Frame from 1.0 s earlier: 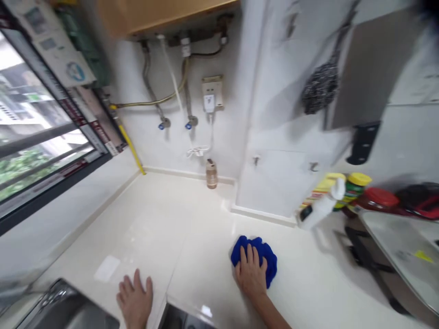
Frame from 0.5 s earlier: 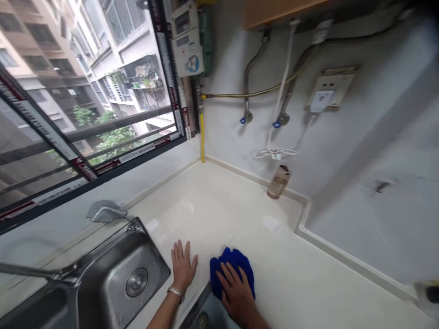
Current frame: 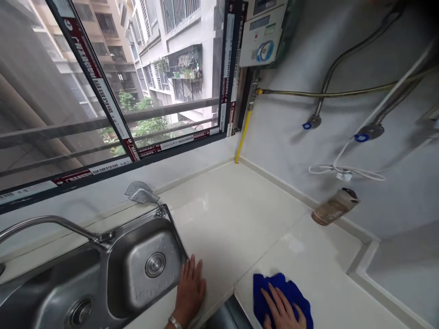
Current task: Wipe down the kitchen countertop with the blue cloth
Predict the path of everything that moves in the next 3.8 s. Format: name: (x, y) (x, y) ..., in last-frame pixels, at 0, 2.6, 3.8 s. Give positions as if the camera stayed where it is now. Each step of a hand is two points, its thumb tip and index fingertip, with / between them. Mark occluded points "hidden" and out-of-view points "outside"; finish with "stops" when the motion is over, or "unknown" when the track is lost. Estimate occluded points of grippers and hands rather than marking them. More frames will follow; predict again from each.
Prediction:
blue cloth: (282, 301) (185, 213) outside
right hand: (268, 312)/(262, 287) (178, 221)/(174, 214) outside

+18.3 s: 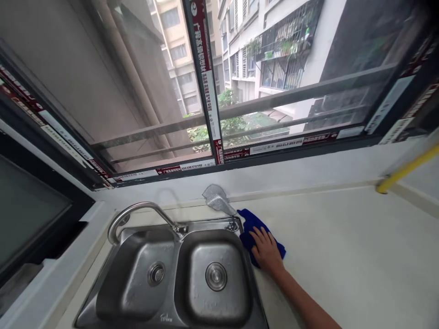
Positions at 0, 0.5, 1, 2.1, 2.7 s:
blue cloth: (260, 238) (245, 212) (270, 251) (260, 253) (251, 237)
right hand: (256, 246)/(250, 233) (237, 217)/(234, 208) (261, 251)/(261, 240) (254, 262)/(249, 243) (248, 246)/(246, 234)

